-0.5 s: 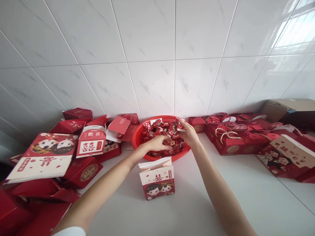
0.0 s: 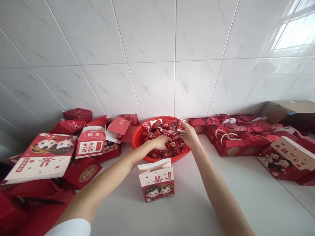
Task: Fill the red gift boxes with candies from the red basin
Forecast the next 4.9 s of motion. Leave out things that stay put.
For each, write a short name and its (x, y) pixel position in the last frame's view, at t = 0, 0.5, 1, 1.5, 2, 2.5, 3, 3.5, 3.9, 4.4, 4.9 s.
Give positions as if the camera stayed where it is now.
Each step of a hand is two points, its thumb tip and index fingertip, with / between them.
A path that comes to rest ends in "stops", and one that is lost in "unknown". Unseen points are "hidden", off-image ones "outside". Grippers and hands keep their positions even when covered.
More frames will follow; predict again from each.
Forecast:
red and cream gift box with cartoon couple: (157, 182) (157, 182) (157, 182) (157, 182) (157, 182) (157, 182) (158, 178) (162, 176) stops
handful of red wrapped candies: (181, 128) (181, 127) (180, 128) (180, 128) (176, 129) (174, 130) (170, 132) (163, 147) (165, 148) (161, 153) (160, 153)
left hand: (167, 152)/(172, 146) (160, 140)/(163, 141) (164, 148)/(167, 143) (170, 136)/(166, 133) (171, 129)/(173, 124) (163, 135)/(164, 129) (153, 162)/(155, 164) (158, 171)/(160, 155) stops
right hand: (181, 120)/(180, 123) (180, 121)/(179, 123) (180, 121)/(179, 122) (179, 121)/(178, 123) (174, 123)/(174, 124) (174, 126)/(174, 126) (167, 133)/(167, 127) (159, 155)/(159, 148) (160, 157)/(163, 150) (157, 159)/(161, 157) (153, 160)/(155, 156)

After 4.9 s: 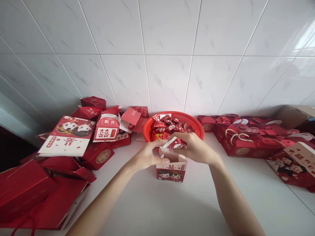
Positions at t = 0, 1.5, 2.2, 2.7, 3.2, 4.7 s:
red and cream gift box with cartoon couple: (171, 167) (171, 166) (172, 166) (174, 170) (174, 169) outside
left hand: (171, 162)/(172, 146) (171, 162)/(173, 146) (165, 154)/(164, 140) (167, 158)/(169, 159) (165, 156)/(166, 152) (165, 166)/(164, 165)
right hand: (168, 149)/(169, 146) (178, 149)/(174, 153) (184, 157)/(183, 154) (182, 163)/(180, 161) (184, 157)/(187, 164) (313, 164)/(312, 168)

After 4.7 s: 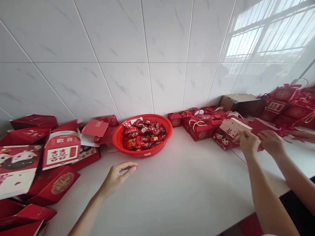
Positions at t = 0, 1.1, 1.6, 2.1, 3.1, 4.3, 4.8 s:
red and cream gift box with cartoon couple: (230, 134) (213, 136) stops
red gift box with cord handles: outside outside outside (48, 224) (153, 178) (142, 185) (138, 188)
left hand: (138, 168)/(139, 168) outside outside unknown

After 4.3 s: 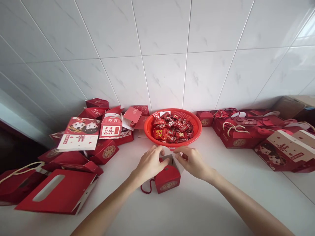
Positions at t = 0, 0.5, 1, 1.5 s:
left hand: (168, 159)/(165, 158) (149, 186)/(159, 153) unknown
right hand: (177, 154)/(172, 155) (167, 166)/(170, 152) (172, 169)/(170, 153) (183, 182)/(178, 149)

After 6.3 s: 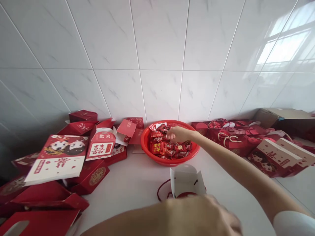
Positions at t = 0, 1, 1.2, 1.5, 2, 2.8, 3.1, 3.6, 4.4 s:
left hand: (221, 228)/outside (174, 159)/(175, 152) (170, 159)/(176, 154) (172, 156)/(179, 151) (173, 140)/(174, 132) (168, 141)/(174, 142) (169, 151)/(175, 148) (168, 152)/(171, 149) (167, 154)/(170, 149)
right hand: (166, 139)/(169, 139) (181, 132)/(187, 133) (183, 132)/(187, 132) (184, 131)/(189, 132) (187, 127)/(187, 128) (185, 129)/(186, 130) stops

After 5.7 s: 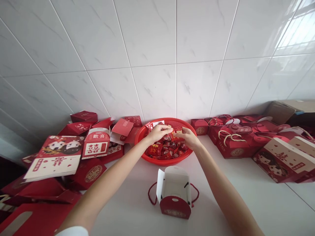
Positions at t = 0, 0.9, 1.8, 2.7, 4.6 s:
red gift box with cord handles: (175, 193) (175, 193) (175, 193) (175, 193) (174, 205)
handful of red wrapped candies: (178, 135) (181, 132) (186, 125) (178, 127) (170, 206)
left hand: (174, 130)/(175, 131) (174, 150)/(170, 147) (173, 127)/(176, 126) (173, 128)/(174, 123) (169, 220)/(169, 188)
right hand: (173, 134)/(175, 132) (178, 127)/(181, 128) (188, 121)/(189, 121) (180, 124)/(182, 124) (170, 192)/(164, 203)

